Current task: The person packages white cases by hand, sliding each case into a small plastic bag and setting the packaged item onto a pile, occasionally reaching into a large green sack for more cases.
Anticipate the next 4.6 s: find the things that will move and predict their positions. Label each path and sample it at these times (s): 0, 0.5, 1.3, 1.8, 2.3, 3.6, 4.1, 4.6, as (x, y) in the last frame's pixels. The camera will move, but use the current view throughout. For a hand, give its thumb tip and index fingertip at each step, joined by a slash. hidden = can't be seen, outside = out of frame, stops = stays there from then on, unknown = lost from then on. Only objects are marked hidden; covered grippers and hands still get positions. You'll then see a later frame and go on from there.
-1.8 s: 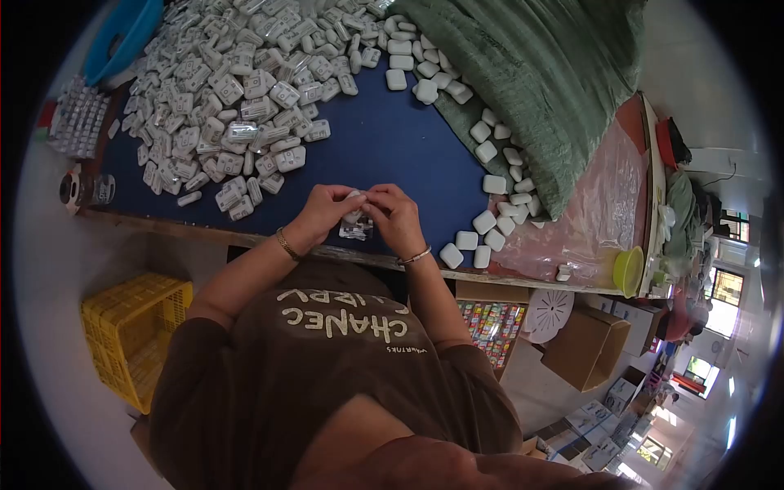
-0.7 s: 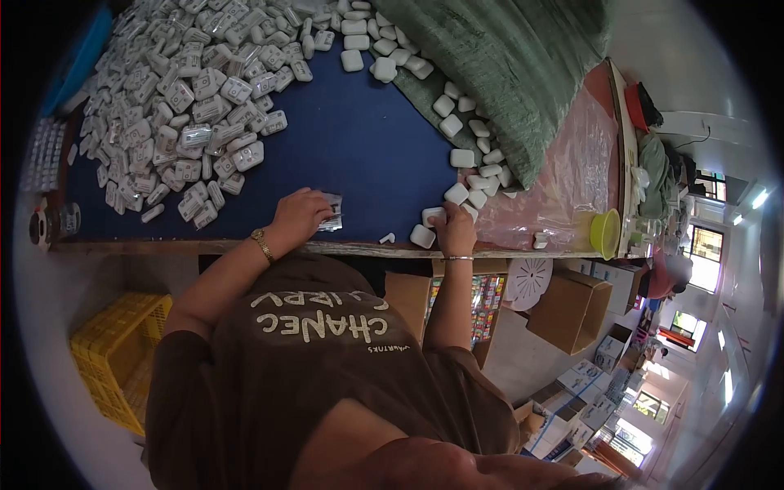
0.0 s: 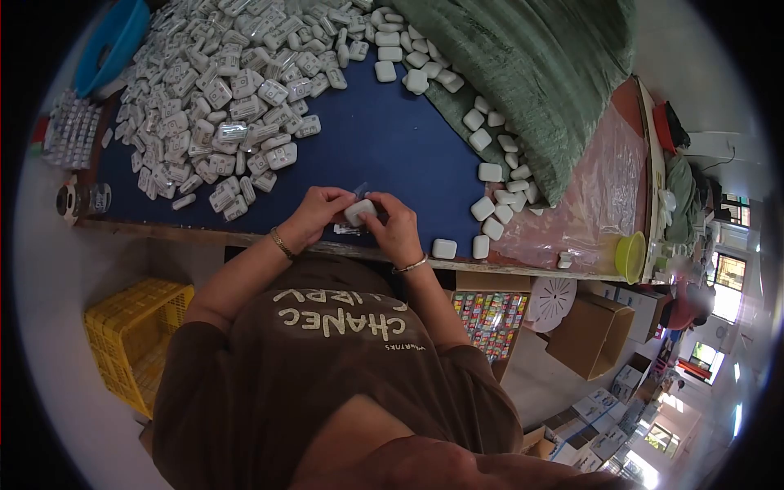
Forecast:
white case: (359, 212) (392, 184) (372, 191) (363, 194) (352, 201) (339, 104) stops
white case: (443, 249) (443, 249) (443, 249) (443, 249) (443, 249) (415, 230) (363, 209) (387, 190)
small clear plastic bag: (359, 194) (356, 195) (357, 196) (358, 201) (351, 206) (339, 104) stops
right hand: (363, 215)/(370, 196) (397, 194)/(400, 180) (380, 193)/(386, 180) (373, 194)/(374, 181) (360, 200)/(357, 186) (419, 234)/(428, 223) (369, 215)/(370, 200) (393, 191)/(394, 177)

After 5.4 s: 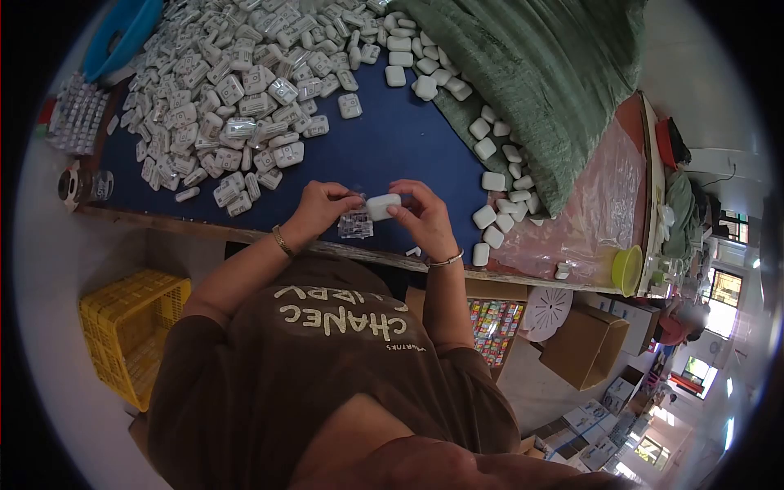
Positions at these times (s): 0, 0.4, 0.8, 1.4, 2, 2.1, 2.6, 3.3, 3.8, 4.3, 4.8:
white case: (383, 207) (376, 214) (391, 193) (378, 197) (366, 196) (361, 199) (340, 158) (334, 116) (332, 88) stops
white case: (484, 217) (484, 217) (484, 217) (484, 217) (484, 217) (484, 217) (484, 217) (482, 216) (399, 207) (373, 205) (382, 191)
small clear plastic bag: (359, 202) (366, 200) (365, 204) (361, 199) (362, 203) (359, 205) (340, 158) hidden hidden hidden hidden
small clear plastic bag: hidden hidden hidden hidden hidden hidden hidden (363, 214) (359, 202) (363, 192) (363, 202)
left hand: (357, 201)/(357, 202) (362, 200)/(365, 203) (360, 206)/(360, 203) (363, 206)/(366, 196) (363, 197)/(369, 199) (363, 197)/(367, 197) (339, 164)/(337, 152) (361, 223)/(355, 219) (349, 196)/(351, 204) (352, 191)/(359, 194) (357, 202)/(357, 201)
right hand: (392, 206)/(395, 189) (384, 214)/(385, 198) (399, 196)/(403, 179) (385, 201)/(393, 185) (372, 204)/(371, 185) (367, 205)/(367, 186) (376, 198)/(377, 178) (479, 218)/(494, 207) (403, 215)/(406, 200) (378, 212)/(382, 193) (392, 196)/(390, 175)

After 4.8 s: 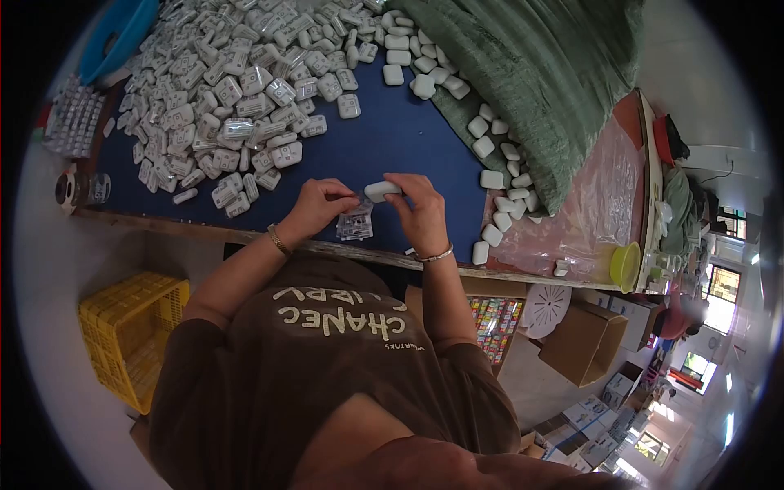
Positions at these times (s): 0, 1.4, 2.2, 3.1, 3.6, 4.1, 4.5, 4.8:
white case: (382, 191) (362, 197) (307, 105) hidden hidden hidden hidden hidden
white case: (491, 235) (491, 235) (491, 235) (464, 214) (369, 213) (391, 187) (384, 194) (383, 198)
small clear plastic bag: (363, 202) (361, 205) (306, 104) hidden hidden hidden hidden hidden
small clear plastic bag: hidden hidden hidden (362, 212) (365, 198) stops
left hand: (356, 202)/(356, 201) (362, 198)/(365, 198) (320, 129)/(315, 108) (359, 213)/(356, 210) (356, 193)/(363, 202) (355, 198)/(359, 196) stops
right hand: (391, 195)/(390, 175) (377, 194)/(378, 185) (388, 195)/(388, 181) (459, 216)/(471, 207) (370, 219)/(376, 201) (397, 195)/(403, 175) (395, 197)/(398, 179) (393, 204)/(394, 184)

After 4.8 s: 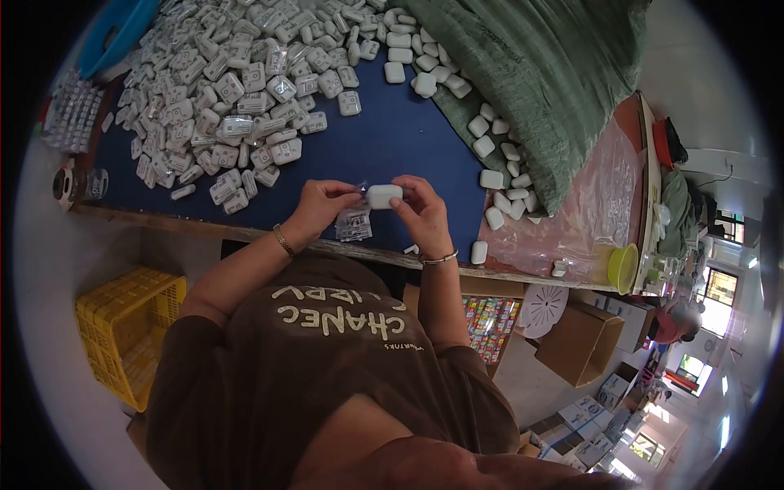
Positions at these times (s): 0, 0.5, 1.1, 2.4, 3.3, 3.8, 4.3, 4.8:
white case: (383, 196) (382, 205) (387, 192) (370, 195) (356, 203) hidden hidden hidden
white case: (479, 252) (479, 252) (479, 252) (479, 252) (479, 252) (479, 252) (473, 246) (373, 210)
small clear plastic bag: (361, 194) (368, 197) (366, 198) (364, 202) (354, 208) hidden hidden hidden
left hand: (358, 197)/(359, 193) (359, 197)/(363, 197) (360, 202)/(361, 197) (362, 205)/(364, 197) (361, 196)/(365, 199) (359, 194)/(357, 183) (362, 225)/(355, 223) (356, 195)/(362, 201)
right hand: (393, 202)/(394, 183) (391, 209)/(389, 191) (398, 195)/(395, 177) (380, 197)/(382, 182) (363, 207)/(362, 188) (389, 204)/(391, 190) (470, 246)/(482, 239) (375, 209)/(380, 198)

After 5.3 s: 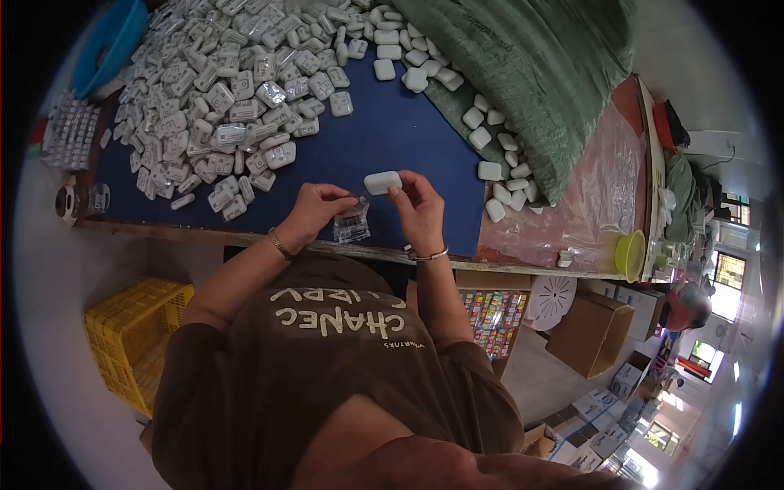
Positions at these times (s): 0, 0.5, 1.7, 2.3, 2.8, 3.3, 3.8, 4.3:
white case: (382, 183) (372, 192) (349, 203) (342, 134) stops
white case: (479, 137) (479, 137) (479, 137) (478, 137) (372, 194) (368, 190) (376, 181) (369, 183)
small clear plastic bag: (359, 205) (359, 201) (348, 207) (342, 134) stops
small clear plastic bag: hidden hidden hidden (359, 210) (352, 193) (354, 195) stops
left hand: (352, 202)/(353, 199) (353, 203)/(352, 197) (353, 193)/(358, 193) (358, 230)/(352, 222) (344, 189)/(349, 194) (344, 192)/(349, 194) (348, 195)/(351, 193) (354, 198)/(356, 191)
right hand: (392, 187)/(397, 175) (381, 196)/(385, 183) (359, 206)/(359, 191) (465, 139)/(475, 131) (375, 198)/(377, 178) (377, 194)/(380, 176) (384, 184)/(388, 167) (377, 184)/(382, 172)

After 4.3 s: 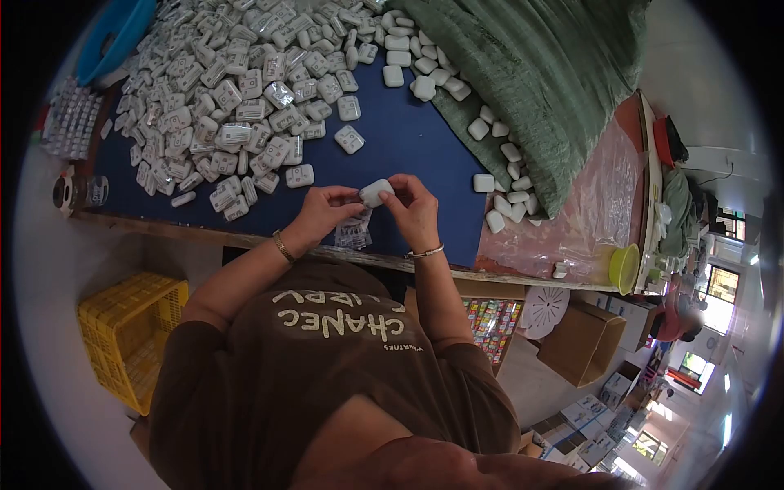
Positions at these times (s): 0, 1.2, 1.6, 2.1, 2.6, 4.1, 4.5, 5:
white case: (484, 183) (484, 183) (480, 183) (368, 212) (392, 192) (365, 195) (362, 203) (356, 210)
small clear plastic bag: hidden (363, 215) (362, 215) (358, 199) (361, 201) (360, 208) (358, 212) (354, 215)
left hand: (359, 206)/(361, 198) (360, 223)/(356, 210) (360, 231)/(355, 228) (352, 192)/(358, 201) (351, 199)/(355, 199) (360, 198)/(365, 203) stops
right hand: (383, 193)/(388, 180) (388, 198)/(391, 187) (479, 182)/(493, 179) (374, 210)/(380, 200) (398, 192)/(403, 178) (372, 200)/(373, 184) (372, 200)/(370, 190) (365, 208)/(364, 195)

